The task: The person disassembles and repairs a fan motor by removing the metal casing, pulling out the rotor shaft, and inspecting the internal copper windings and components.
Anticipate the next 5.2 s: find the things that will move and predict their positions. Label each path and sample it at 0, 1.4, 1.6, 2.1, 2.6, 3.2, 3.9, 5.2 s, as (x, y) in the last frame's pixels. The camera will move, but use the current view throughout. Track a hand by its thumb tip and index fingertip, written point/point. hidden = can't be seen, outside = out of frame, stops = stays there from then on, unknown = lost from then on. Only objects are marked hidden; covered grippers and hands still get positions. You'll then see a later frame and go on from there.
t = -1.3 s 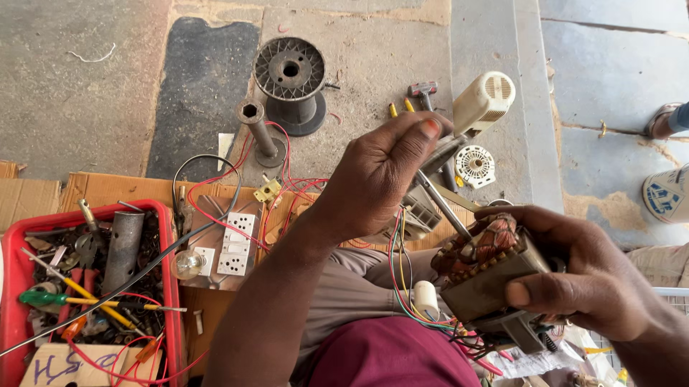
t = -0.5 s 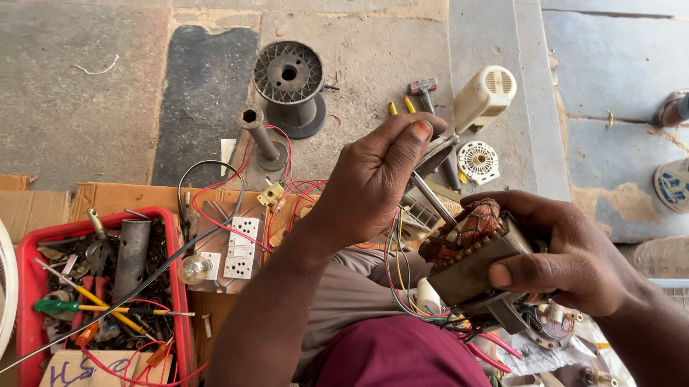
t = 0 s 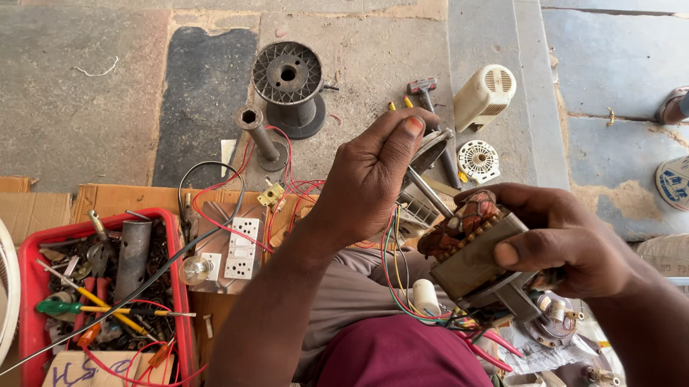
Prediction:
fan motor with copper windings: (481, 260) (485, 244) (467, 221) (467, 215) (443, 226) (470, 220) (459, 226) (488, 231)
metal motor end cover: (428, 154) (429, 149) (458, 164) (453, 166) (443, 177) (455, 168) (440, 178) (456, 201)
left hand: (413, 128)/(436, 127) (412, 125)/(436, 123) (443, 142)/(460, 139) (474, 297)/(436, 132) (474, 355)/(412, 153) (476, 308)/(428, 157) (471, 294)/(416, 154) (487, 337)/(447, 176)
right hand: (513, 251)/(465, 209) (529, 217)/(462, 208) (510, 188)/(473, 213) (506, 188)/(461, 190) (467, 200)/(469, 210) (501, 196)/(456, 186) (488, 190)/(451, 190) (516, 209)/(487, 197)

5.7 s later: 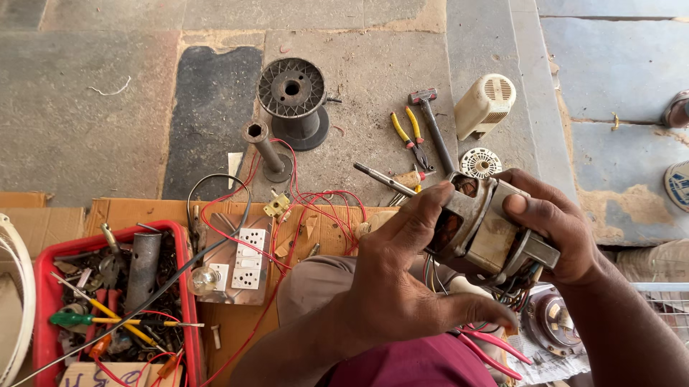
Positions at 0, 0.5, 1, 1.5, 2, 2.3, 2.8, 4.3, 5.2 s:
fan motor with copper windings: (490, 231) (478, 236) (457, 214) (463, 204) (462, 196) (460, 193) (458, 198) (446, 208) (449, 214)
metal motor end cover: (461, 213) (447, 223) (426, 196) (429, 188) (426, 177) (423, 173) (419, 196) hidden hidden
left hand: (501, 338)/(449, 188) (492, 255)/(445, 193) (450, 201)/(426, 162) (458, 192)/(430, 157) (454, 180)/(433, 158) (450, 171)/(431, 151) (457, 256)/(400, 158) (452, 244)/(463, 153) (455, 248)/(464, 154)
right hand: (517, 198)/(481, 192) (544, 182)/(459, 187) (492, 294)/(513, 199) (441, 303)/(521, 182) (455, 259)/(522, 176) (453, 252)/(518, 172) (479, 268)/(511, 162) (470, 200)/(458, 188) (464, 195)/(453, 188)

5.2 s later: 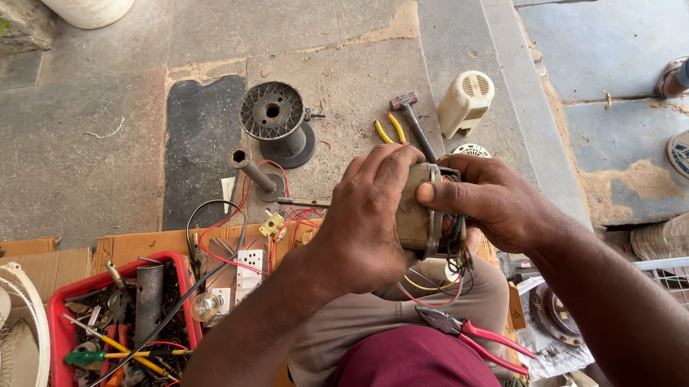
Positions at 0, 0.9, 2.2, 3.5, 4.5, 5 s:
fan motor with copper windings: (418, 210) (407, 202) (400, 302) (412, 276) (323, 197) (289, 185)
metal motor end cover: hidden (384, 173) (397, 268) (398, 241) (300, 167) hidden
red-handled pliers: (463, 330) (463, 330) (463, 330) (463, 330) (457, 334) (478, 296)
left hand: (425, 242)/(416, 151) (440, 259)/(338, 170) (392, 367)/(385, 244) (404, 350)/(389, 222) (353, 256)/(282, 148) (320, 238)/(280, 149)
right hand: (428, 190)/(426, 183) (478, 181)/(457, 200) (393, 150)/(366, 154) (386, 138)/(374, 149) (503, 341)/(505, 336) (494, 323)/(492, 309)

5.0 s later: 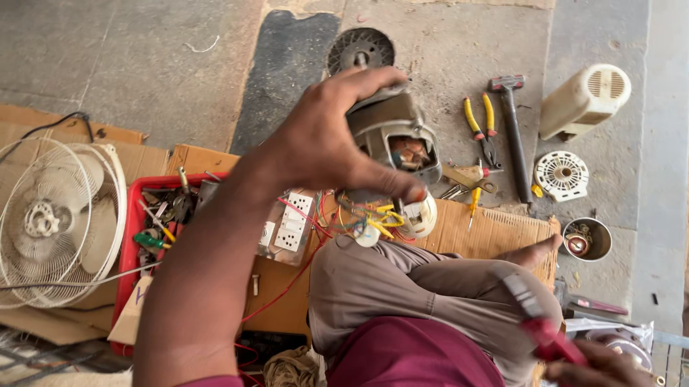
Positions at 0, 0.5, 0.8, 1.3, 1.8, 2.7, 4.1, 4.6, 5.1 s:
fan motor with copper windings: (390, 134) (424, 95) (431, 95) (411, 108) (433, 204) (428, 264) (441, 271) (407, 240) (383, 218)
metal motor end cover: hidden hidden hidden hidden hidden (469, 239) (467, 249) (430, 215) (404, 191)
red-handled pliers: (540, 328) (554, 191) (499, 160) (571, 188) (506, 330) (509, 342) stops
left hand: (406, 198)/(391, 94) (461, 98)/(408, 63) (466, 100)/(420, 68) (444, 124)/(411, 80) (417, 265)/(485, 171) (387, 312)/(490, 258) (427, 291)/(483, 271) unknown
right hand: (551, 363)/(552, 347) (516, 258)/(610, 181) (475, 223)/(560, 144) (524, 265)/(591, 190) (570, 295)/(568, 277) (535, 152)/(512, 141) (550, 151)/(518, 137) outside outside

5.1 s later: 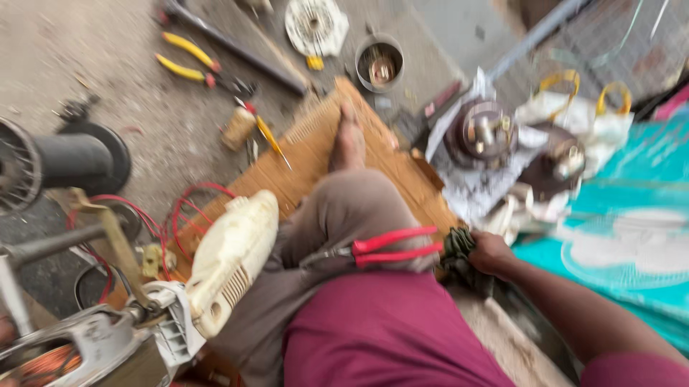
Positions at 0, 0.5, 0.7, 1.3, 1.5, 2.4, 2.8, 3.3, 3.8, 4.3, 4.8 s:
fan motor with copper windings: (131, 356) (129, 336) (122, 331) (18, 316) (39, 320) (74, 314) (59, 326) (81, 289) (106, 274) (91, 284) (80, 297)
metal motor end cover: (118, 314) (112, 296) (105, 297) (64, 286) (41, 281) outside outside outside (23, 329) outside outside
dark green rag: (461, 249) (380, 137) (357, 155) (282, 203) stops
right hand: (471, 252)/(470, 240) (404, 136)/(407, 128) (365, 164)/(370, 158) (299, 73)/(293, 70) (209, 81)/(182, 65) (120, 122)/(108, 123) (71, 131)/(34, 127) (73, 118)/(58, 123) (84, 110)/(69, 118) (65, 114)/(53, 122) (54, 131)/(46, 142)

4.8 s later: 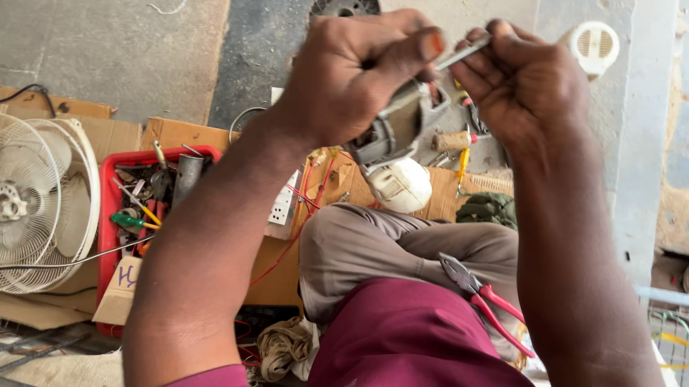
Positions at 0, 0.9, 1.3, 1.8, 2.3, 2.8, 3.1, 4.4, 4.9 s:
fan motor with copper windings: (396, 120) (436, 108) (451, 106) (494, 66) (491, 64) (495, 61) (491, 57) (488, 200) (464, 245)
metal motor end cover: (428, 97) (469, 81) (484, 79) hidden hidden hidden hidden (524, 156) (527, 213)
red-handled pliers: (480, 292) (480, 292) (480, 292) (486, 302) (504, 307) (591, 155) (559, 150) (559, 303) (559, 303)
left hand: (437, 51)/(426, 84) (468, 37)/(464, 36) (496, 49)/(491, 27) (588, 44)/(505, 1) (529, 117)/outside (548, 65)/(482, 12) (538, 49)/(475, 4) (480, 261)/(539, 163) (462, 303)/(532, 222)
right hand: (508, 26)/(493, 26) (521, 242)/(535, 252) (550, 244)/(574, 249) (496, 320)/(511, 318) (522, 314)/(527, 298) (582, 204)/(590, 159) (590, 188)/(580, 147) (598, 168)/(568, 155) (559, 113)/(538, 105)

